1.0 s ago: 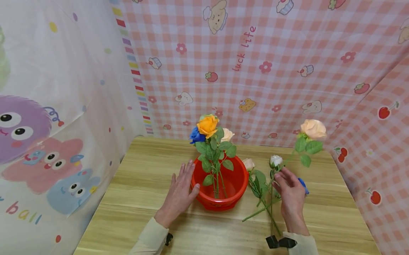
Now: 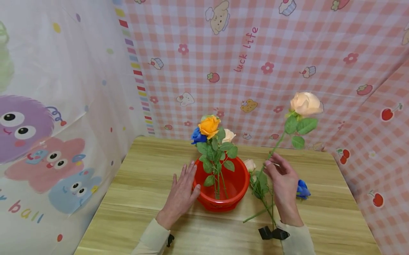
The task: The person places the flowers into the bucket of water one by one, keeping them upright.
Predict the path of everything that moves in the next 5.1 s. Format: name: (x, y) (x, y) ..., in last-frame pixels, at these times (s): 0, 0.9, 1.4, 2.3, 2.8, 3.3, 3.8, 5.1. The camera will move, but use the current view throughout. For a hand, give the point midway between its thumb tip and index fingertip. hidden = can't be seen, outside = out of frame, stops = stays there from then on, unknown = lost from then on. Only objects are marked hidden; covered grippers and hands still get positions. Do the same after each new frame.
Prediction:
large peach rose: (305, 105) (283, 88) (266, 96) (243, 113) (231, 117) (228, 118) (231, 118) (225, 119)
right hand: (265, 156) (249, 147) (240, 152) (230, 163) (224, 165) (220, 166) stops

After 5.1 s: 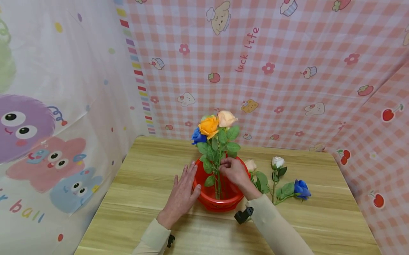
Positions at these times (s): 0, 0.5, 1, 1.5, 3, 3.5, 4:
right hand: (218, 164) (221, 161) (227, 160) (239, 162) (278, 177) (280, 187) (279, 196)

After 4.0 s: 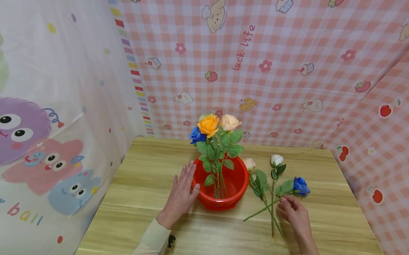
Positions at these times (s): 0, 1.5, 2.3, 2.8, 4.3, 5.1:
white rose: (277, 160) (277, 161) (285, 148) (290, 140) (293, 114) (292, 99)
right hand: (278, 194) (268, 198) (272, 194) (273, 188) (266, 175) (258, 164)

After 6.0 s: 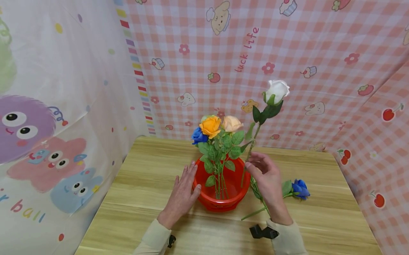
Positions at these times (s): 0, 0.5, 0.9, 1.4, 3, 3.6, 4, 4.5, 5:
white rose: (277, 92) (255, 104) (241, 113) (236, 114) (235, 117) (235, 119) (239, 124) (245, 133) (245, 133)
right hand: (245, 158) (235, 164) (229, 168) (225, 169) (219, 168) (217, 167) (221, 166) (231, 166) (242, 164)

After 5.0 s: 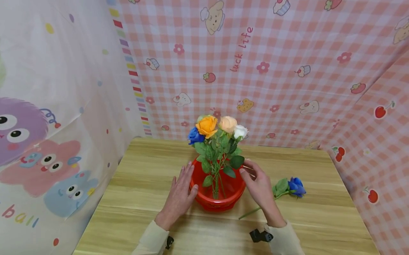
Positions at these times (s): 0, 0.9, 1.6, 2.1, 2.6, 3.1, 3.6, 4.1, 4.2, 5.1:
blue rose: (297, 187) (297, 187) (297, 187) (297, 187) (297, 187) (297, 187) (298, 183) (298, 182) (298, 182) (299, 179)
right hand: (238, 163) (263, 167) (278, 180) (278, 191) (274, 195) (271, 195) (275, 192) (270, 193) (270, 194) (275, 193)

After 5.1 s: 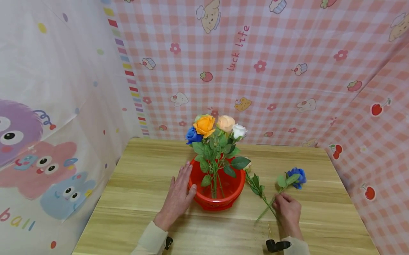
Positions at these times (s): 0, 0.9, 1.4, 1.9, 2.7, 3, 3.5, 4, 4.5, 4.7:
blue rose: (297, 177) (295, 160) (295, 148) (296, 139) (296, 125) (293, 121) (283, 116) (269, 118) (251, 124) (244, 126)
right hand: (273, 191) (275, 180) (275, 174) (275, 169) (272, 163) (267, 161) (257, 159) (244, 157) (233, 161) (229, 162)

